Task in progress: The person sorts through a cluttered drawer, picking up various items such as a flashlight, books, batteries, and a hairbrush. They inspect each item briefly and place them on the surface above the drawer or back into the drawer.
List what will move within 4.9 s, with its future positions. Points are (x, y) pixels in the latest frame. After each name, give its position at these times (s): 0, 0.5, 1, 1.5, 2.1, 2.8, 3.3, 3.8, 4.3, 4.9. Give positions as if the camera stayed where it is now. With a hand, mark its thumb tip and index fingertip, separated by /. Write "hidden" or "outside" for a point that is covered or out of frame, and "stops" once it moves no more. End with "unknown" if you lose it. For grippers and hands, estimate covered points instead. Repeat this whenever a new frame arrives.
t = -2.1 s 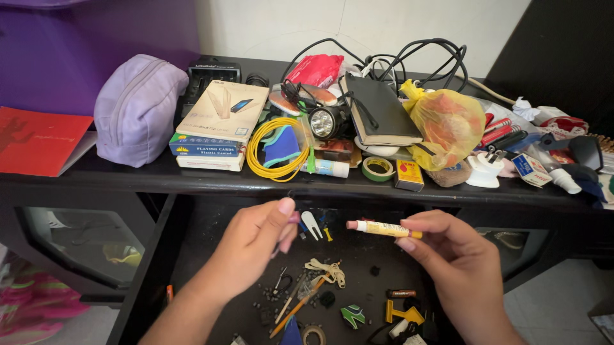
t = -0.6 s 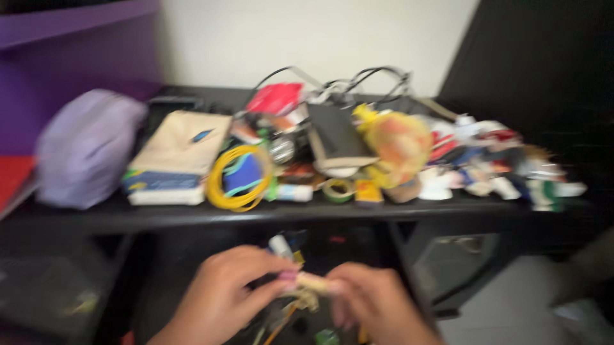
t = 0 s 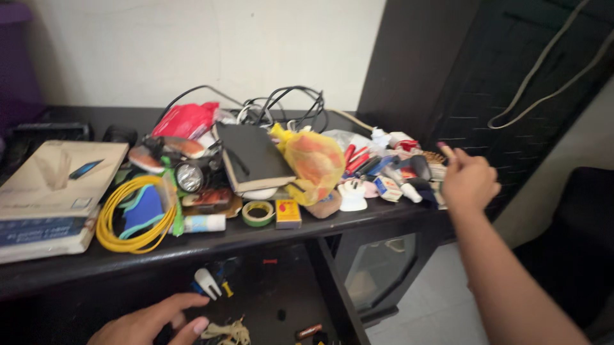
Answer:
white two-pronged plastic tool: (207, 283) (207, 283) (207, 283) (212, 294) (223, 330) (256, 297) (252, 220) (240, 231) (251, 221) (259, 226)
small black plastic piece: hidden hidden hidden (155, 314) (173, 327) (182, 309) (181, 311) (173, 317) (198, 294) (223, 263)
left hand: (199, 328)/(198, 303) (177, 336)/(190, 314) (143, 334)/(160, 297) (152, 325)/(149, 299) (160, 334)/(169, 309) (177, 313)/(186, 285) (180, 318)/(181, 291) (170, 336)/(170, 306) (184, 313)/(194, 288) (153, 291)/(187, 283)
right hand: (449, 158)/(453, 153) (421, 149)/(418, 140) (252, 305)/(251, 300) (226, 303)/(232, 290) (250, 327)/(236, 327) (265, 307)/(264, 299) (275, 228)/(272, 215) (266, 227)/(259, 221) (276, 230)/(265, 223) (228, 287)/(226, 252)

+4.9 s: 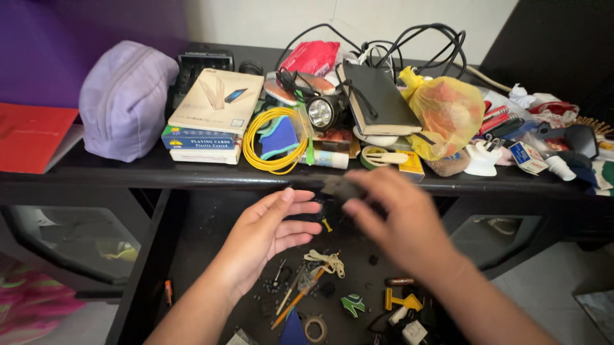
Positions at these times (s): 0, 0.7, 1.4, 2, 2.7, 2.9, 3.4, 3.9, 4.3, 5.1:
small black plastic piece: (342, 189) (378, 155) stops
yellow plastic clamp piece: (403, 301) (403, 301) (373, 288) (416, 153) (406, 149) (405, 151) (408, 155) stops
white USB charger: (414, 333) (414, 333) (414, 333) (414, 333) (414, 333) (414, 333) (414, 333) (399, 328) (358, 255) (351, 244)
left hand: (286, 199)/(306, 201) (278, 197)/(286, 214) (317, 240)/(320, 239) (320, 243)/(324, 247) (320, 246)/(323, 249) (320, 246)/(323, 249) (320, 250)/(322, 254) (320, 256)/(320, 257) (329, 286)/(346, 244) (333, 242)/(353, 254)
right hand: (352, 208)/(353, 176) (381, 216)/(383, 210) (374, 289)/(370, 279) (423, 161)/(420, 145) (417, 160)/(422, 156) (417, 165)/(422, 160) (423, 161)/(429, 148) (404, 342)/(413, 319) (358, 284)/(349, 245) (339, 270)/(342, 226)

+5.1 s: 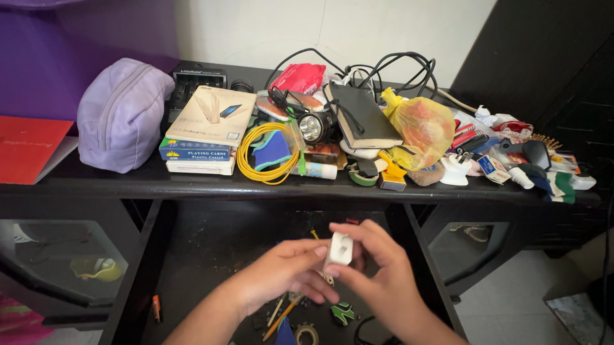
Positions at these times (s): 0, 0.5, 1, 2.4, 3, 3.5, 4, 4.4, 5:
white USB charger: (340, 249) (329, 261) (444, 168) (475, 166) (470, 172) stops
orange and black battery: (386, 293) (386, 293) (386, 293) (386, 293) (386, 293) (345, 282) (304, 244) (292, 229) (283, 232)
purple and black cord bundle: outside outside outside outside outside outside outside (362, 265) (441, 49)
left hand: (324, 247)/(342, 258) (319, 244)/(339, 259) (303, 232)/(286, 261) (312, 256)/(316, 244) (312, 270)/(314, 265) (334, 290)/(335, 274) (308, 246)/(303, 249) (291, 231)/(289, 237) (281, 234)/(284, 235)
right hand: (330, 272)/(332, 231) (317, 282)/(326, 245) (438, 180)/(460, 167) (464, 173)/(487, 169) (394, 284)/(384, 271) (356, 298)/(351, 281) outside/(381, 323) (377, 287)/(376, 279) (437, 56)/(430, 58)

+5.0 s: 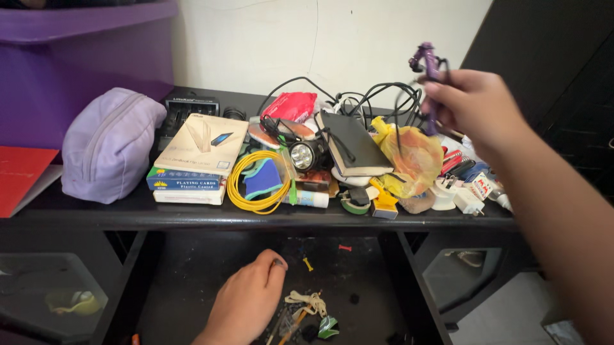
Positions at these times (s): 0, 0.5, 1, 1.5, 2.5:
orange and black battery: (277, 263) (287, 264) (275, 239) (268, 232) hidden
purple and black cord bundle: (429, 81) (360, 134) stops
orange pencil: (294, 326) (294, 326) outside (293, 303) (463, 128)
left hand: (275, 264)/(278, 265) (298, 268)/(286, 240) (270, 244)/(268, 247) (264, 239)/(267, 243) (281, 247)/(286, 231)
right hand: (425, 88)/(419, 90) (302, 251)/(304, 241) (303, 341)/(292, 335) (293, 311)/(294, 302) (458, 141)/(456, 133)

